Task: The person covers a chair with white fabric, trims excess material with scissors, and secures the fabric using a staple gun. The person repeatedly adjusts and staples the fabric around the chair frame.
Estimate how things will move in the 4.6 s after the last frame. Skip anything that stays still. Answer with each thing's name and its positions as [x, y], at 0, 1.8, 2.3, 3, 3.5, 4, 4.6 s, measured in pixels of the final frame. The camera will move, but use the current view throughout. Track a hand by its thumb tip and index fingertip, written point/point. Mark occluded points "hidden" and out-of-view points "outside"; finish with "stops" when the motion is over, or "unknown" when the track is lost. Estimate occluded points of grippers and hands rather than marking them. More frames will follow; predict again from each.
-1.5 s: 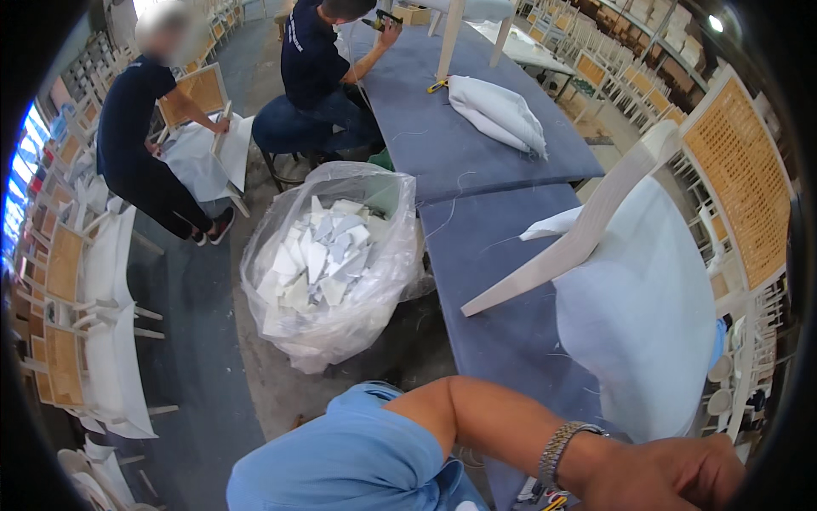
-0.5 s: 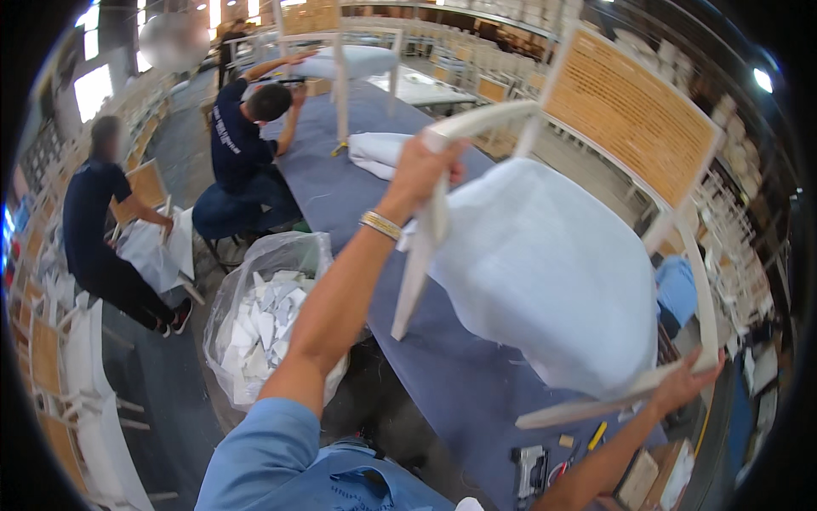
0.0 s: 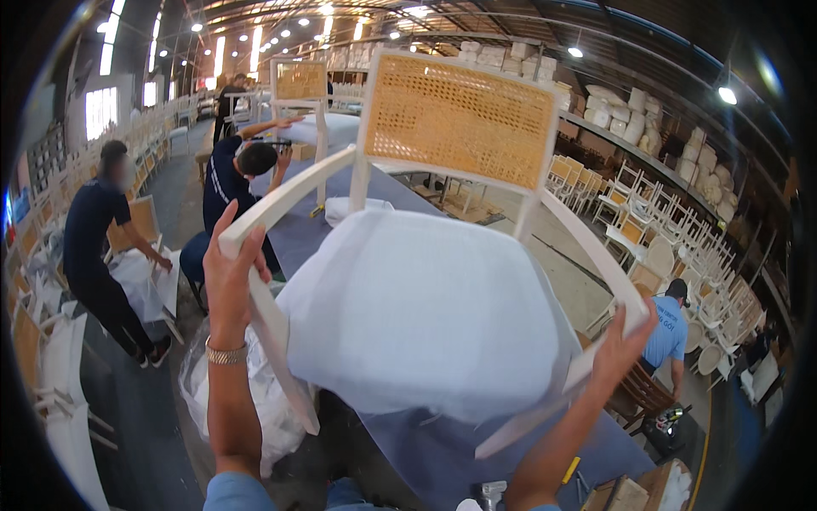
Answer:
wooden armchair with cane back: [428, 281] hidden hidden [485, 308] [474, 283] [534, 310] [534, 310]
white seat fabric: [424, 313] hidden hidden [480, 298] [481, 312] [532, 332] [540, 351]
left hand: [262, 232]/[239, 206] [175, 272]/[206, 274] [383, 180]/[374, 155] [408, 212]/[413, 200] [363, 197]/[362, 189] [580, 381]/[592, 358] [581, 393]/[601, 365]

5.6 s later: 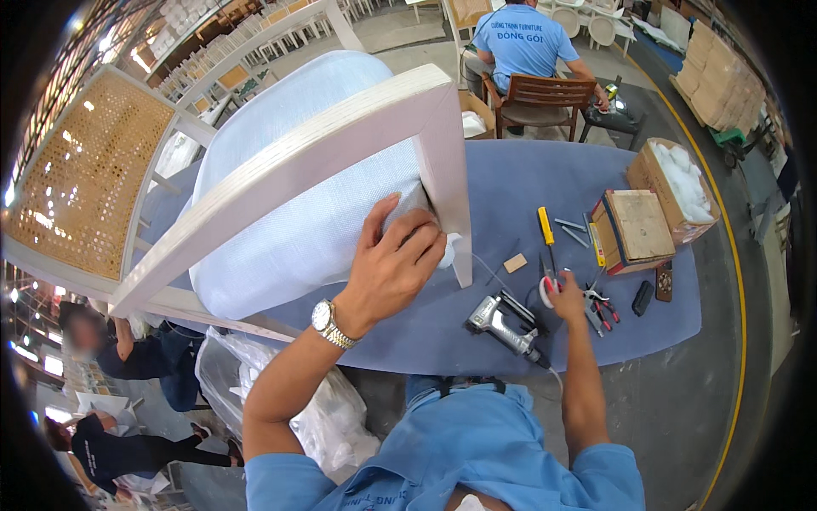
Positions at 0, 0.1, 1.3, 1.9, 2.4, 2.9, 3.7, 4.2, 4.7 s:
white seat fabric: [313, 198] [308, 203] [316, 204] [323, 197] [365, 196] [346, 208] [327, 214] [308, 206] [310, 203]
red and white scissors: [549, 284] [549, 281] [438, 283] [451, 310] [549, 291] [539, 286] stops
left hand: [419, 255]/[442, 232] [408, 262]/[434, 241] [394, 267]/[418, 249] [406, 272]/[427, 261] [363, 213]/[364, 179] [387, 209]/[388, 163] [416, 216]/[412, 155] [424, 230]/[411, 151] [428, 234]/[410, 158]
right hand: [547, 292]/[560, 272] [548, 294]/[559, 271] [418, 268]/[429, 290] [439, 312]/[451, 295] [515, 268]/[521, 255] [425, 222]/[410, 224] [428, 248]/[441, 232] [413, 254]/[425, 227] [423, 251]/[411, 240]

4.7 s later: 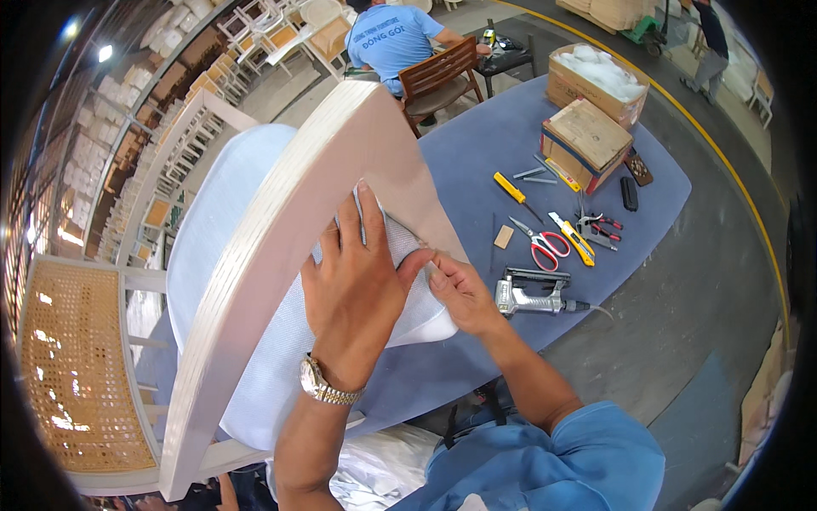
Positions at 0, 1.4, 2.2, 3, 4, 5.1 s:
white seat fabric: [294, 287] [351, 246] [365, 238] [297, 278] [354, 229] [329, 246]
left hand: [425, 255]/[367, 191] [397, 271]/[354, 191] [399, 275]/[352, 209] [420, 266]/[350, 208] [408, 281]/[328, 232] [405, 290]/[344, 242]
right hand: [428, 274]/[409, 270] [424, 290]/[405, 269] [423, 300]/[414, 298] [426, 282]/[419, 296] [418, 283]/[401, 302] [366, 271]/[346, 247]

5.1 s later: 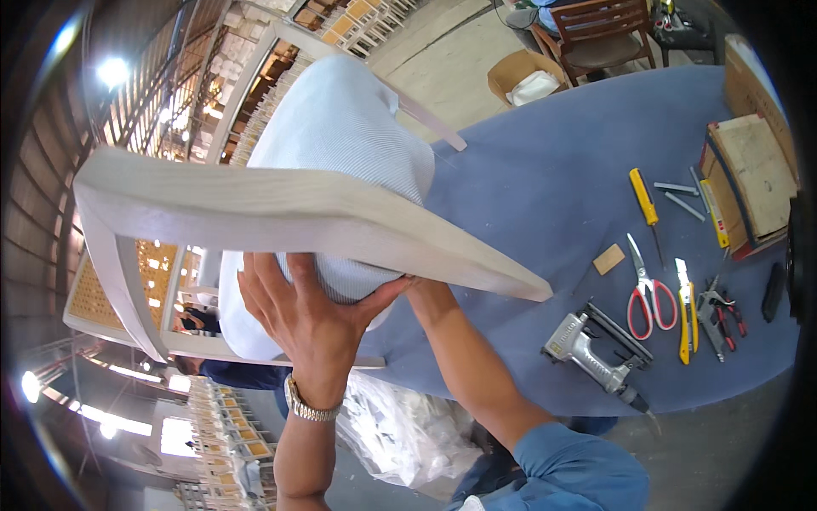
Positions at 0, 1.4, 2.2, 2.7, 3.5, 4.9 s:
silver pneumatic staple gun: [595, 350] [595, 350] [590, 337] [444, 366] [411, 346] [598, 439]
left hand: [395, 283]/[285, 221] [416, 262]/[323, 199] [410, 266]/[312, 208] [386, 257]/[287, 213] [390, 248]/[288, 204] [408, 278]/[301, 204]
right hand: [382, 238]/[382, 200] [380, 255]/[415, 150] [578, 358]/[586, 319] [451, 376]/[429, 345] [439, 338]/[409, 313] [607, 441]/[605, 409]

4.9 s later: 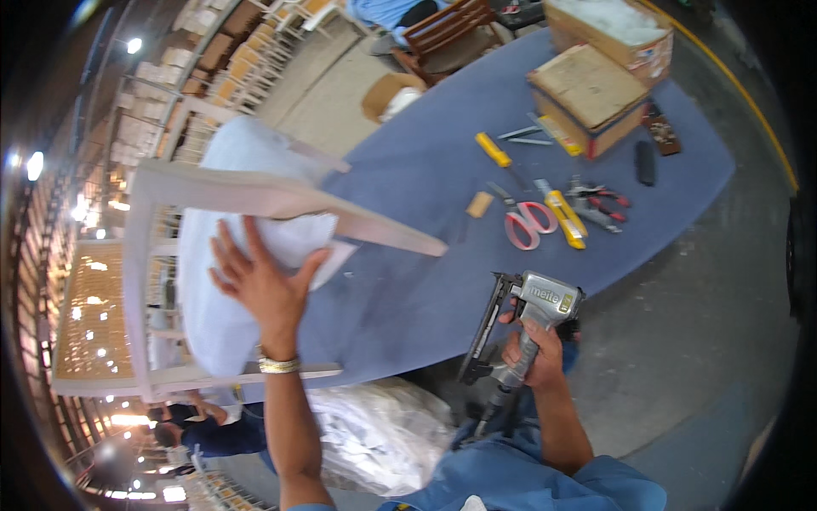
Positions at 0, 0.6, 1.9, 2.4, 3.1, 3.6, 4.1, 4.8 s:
silver pneumatic staple gun: [523, 326] [667, 253] [764, 239] [743, 149] [597, 378] [509, 434] [493, 189] [479, 238]
strip of staples: [537, 123] [537, 123] [530, 131] [531, 126] [566, 477] hidden hidden hidden
left hand: [321, 249]/[244, 212] [608, 290]/[583, 225] [529, 124]/[514, 121] [517, 129]/[499, 118] [555, 447]/[516, 439] [501, 472]/[453, 461] [477, 346]/[449, 313] [465, 280]/[429, 237]
right hand: [530, 321]/[515, 300] [674, 261]/[649, 229] [785, 201]/[783, 184] [758, 116]/[742, 105] [619, 284]/[577, 332] [512, 347]/[484, 402] [527, 148]/[486, 182] [508, 232]/[479, 232]

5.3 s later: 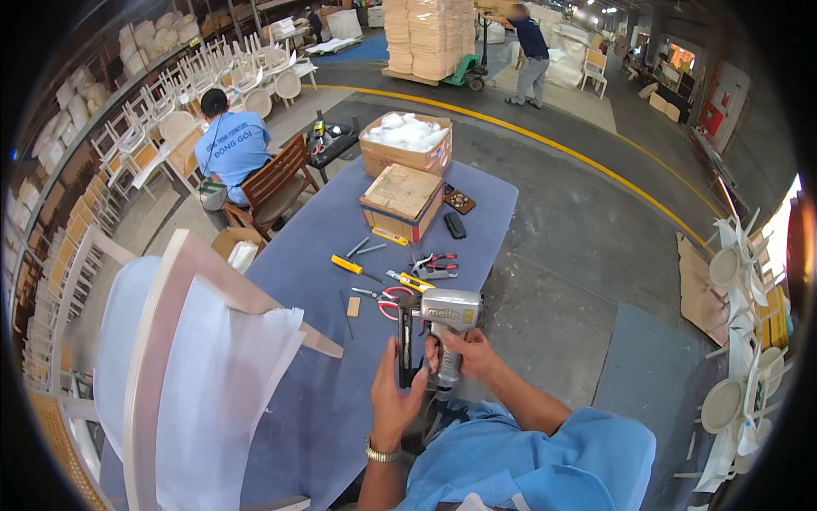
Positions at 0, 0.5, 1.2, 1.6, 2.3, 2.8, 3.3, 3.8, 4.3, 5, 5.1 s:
white seat fabric: [204, 390] [204, 390] [201, 355] [201, 349] [202, 364] [203, 362] [203, 362] [205, 365] [203, 342] [216, 342] [215, 345]
silver pneumatic staple gun: [437, 332] [400, 332] stops
left hand: [417, 372]/[391, 343] [444, 448]/[472, 355] [222, 333]/[200, 308] [246, 341]/[211, 313] [251, 331]/[212, 294] [252, 331]/[212, 294] [257, 331]/[211, 296] [259, 334]/[214, 299] [259, 344]/[195, 302] [258, 342]/[208, 312] [257, 344]/[207, 314]
right hand: [440, 333]/[422, 326] [407, 347]/[392, 322] [274, 324]/[273, 339] [275, 339]/[266, 344] [276, 325]/[274, 315] [269, 352]/[266, 328] [276, 345]/[261, 342] [274, 353]/[273, 348] [267, 359]/[274, 361] stops

